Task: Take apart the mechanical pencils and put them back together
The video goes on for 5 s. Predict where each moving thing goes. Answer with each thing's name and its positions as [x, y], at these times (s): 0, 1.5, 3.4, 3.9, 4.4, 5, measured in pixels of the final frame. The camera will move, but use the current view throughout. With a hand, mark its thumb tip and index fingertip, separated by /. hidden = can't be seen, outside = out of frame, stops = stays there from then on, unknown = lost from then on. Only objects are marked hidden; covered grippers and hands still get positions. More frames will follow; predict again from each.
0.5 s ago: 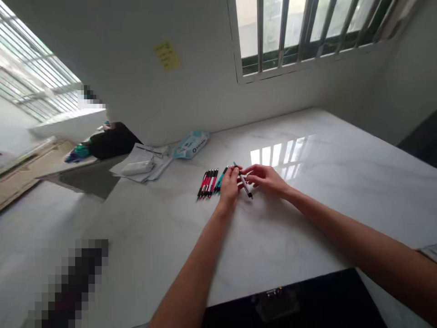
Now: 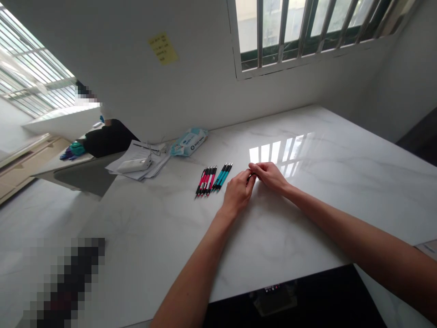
black pencil grip sleeve: hidden hidden [251, 162] [241, 158] [243, 162] [247, 163]
left hand: [255, 175]/[258, 177] [246, 174]/[249, 179] [247, 171]/[251, 180] [240, 165]/[241, 178] unknown
right hand: [249, 165]/[261, 177] [249, 174]/[248, 172] [247, 168]/[252, 171] [240, 167]/[241, 158] [243, 169]/[242, 162] [245, 169]/[244, 156]

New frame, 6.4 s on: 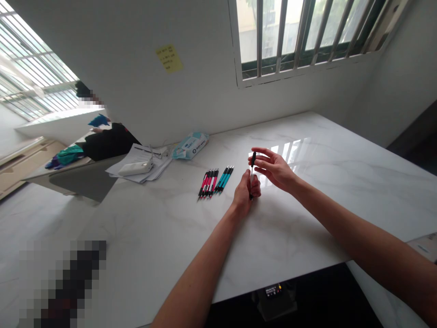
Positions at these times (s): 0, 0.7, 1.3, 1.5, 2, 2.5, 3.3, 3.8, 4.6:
pale gray mechanical pencil barrel: [251, 184] [254, 186] [255, 186] [253, 187] [253, 186] [253, 186] [242, 179] [236, 175] [222, 173]
black pencil grip sleeve: [253, 159] [261, 151] [262, 151] [270, 144] [283, 159] stops
thin pencil lead tube: [252, 169] [257, 168] [258, 167] [256, 168] [255, 168] [255, 169] [249, 166] [260, 156] [282, 154]
left hand: [251, 167]/[251, 185] [252, 167]/[255, 186] [254, 168]/[257, 188] [253, 168]/[256, 188] [252, 168]/[255, 188] [251, 168]/[255, 188] [248, 167]/[253, 180] [251, 170]/[249, 173] [237, 165]/[235, 165]
right hand: [255, 163]/[251, 151] [262, 155]/[261, 148] [265, 152]/[264, 144] [271, 146]/[270, 138] [285, 162]/[282, 157] [282, 160]/[281, 155] [249, 172]/[247, 174] [261, 156]/[259, 157] [279, 156]/[275, 154]

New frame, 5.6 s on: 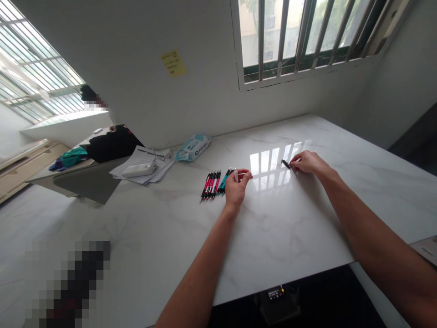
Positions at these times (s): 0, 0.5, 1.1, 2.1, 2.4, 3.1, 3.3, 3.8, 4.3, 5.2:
pale gray mechanical pencil barrel: [236, 176] [240, 177] [241, 179] [239, 177] [239, 176] [239, 176] [240, 176] [243, 178] [247, 180] [262, 168]
right hand: [293, 166]/[292, 167] [293, 164]/[288, 163] [262, 181]/[254, 171] [278, 163]/[276, 163] [283, 165]/[280, 164] [284, 163]/[279, 163] [278, 165]/[275, 167] [249, 197]/[252, 192] [250, 185]/[252, 183] [261, 160]/[261, 164]

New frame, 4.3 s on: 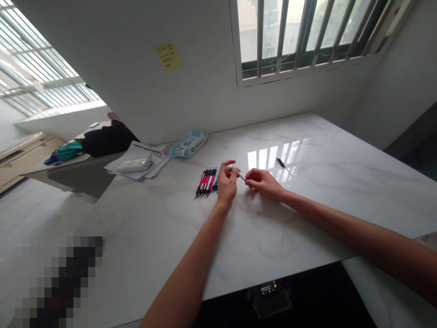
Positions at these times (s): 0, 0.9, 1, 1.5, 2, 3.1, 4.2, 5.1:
pale gray mechanical pencil barrel: [241, 178] [257, 166] [257, 165] [254, 170] [286, 145] [286, 167] stops
left hand: [240, 167]/[236, 162] [253, 175]/[251, 173] [252, 174]/[250, 172] [244, 172]/[241, 170] [246, 173]/[241, 171] [258, 176]/[254, 176] [262, 180]/[259, 177] [252, 180]/[253, 177]
right hand: [245, 183]/[246, 181] [255, 158]/[256, 162] [255, 158]/[256, 161] [249, 170]/[254, 171] [282, 147]/[284, 146] [286, 159]/[285, 160] [267, 171]/[267, 169] [283, 166]/[280, 165]

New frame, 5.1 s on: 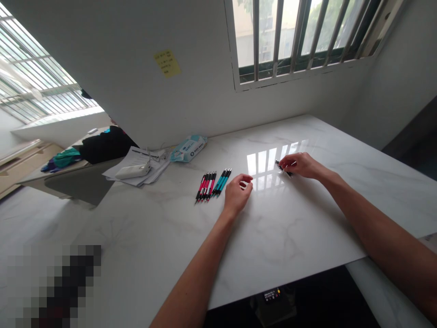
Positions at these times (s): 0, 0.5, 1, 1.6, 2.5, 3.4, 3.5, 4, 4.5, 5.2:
bunch of red and teal mechanical pencils: [210, 186] [208, 185] [205, 187] [199, 186] stops
teal mechanical pencil: [225, 182] [227, 178] [222, 178] [217, 179] [214, 175] [261, 182] [263, 182] [264, 184] [257, 181] [258, 181]
left hand: [252, 184]/[254, 181] [227, 181]/[231, 179] [221, 181]/[225, 176] [216, 180]/[219, 177] [214, 177]/[215, 172] [265, 182]/[266, 183] [266, 182]/[266, 186] [264, 181]/[265, 191] [258, 180]/[258, 189] [258, 177]/[258, 191]
right hand: [284, 169]/[280, 167] [282, 166]/[280, 164] [281, 165]/[279, 164] [281, 165]/[279, 164] [281, 162]/[279, 161] [264, 171]/[277, 180] [265, 170]/[279, 180] [264, 174]/[281, 178] [264, 174]/[265, 175] [264, 176]/[264, 175]

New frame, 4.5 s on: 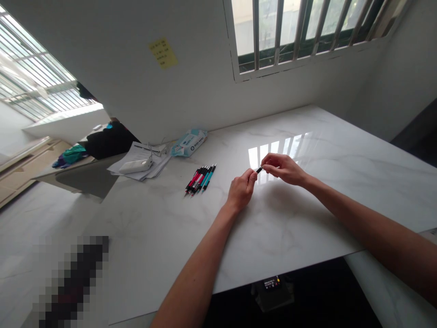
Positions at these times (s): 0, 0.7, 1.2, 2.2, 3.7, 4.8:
left hand: [256, 173]/[257, 182] [255, 171]/[256, 184] [257, 172]/[255, 185] [259, 173]/[256, 185] [256, 171]/[255, 184] [266, 174]/[266, 178]
right hand: [261, 167]/[263, 169] [262, 169]/[262, 168] [263, 172]/[261, 164] [260, 170]/[262, 171] [289, 152]/[286, 153] [254, 178]/[275, 175]

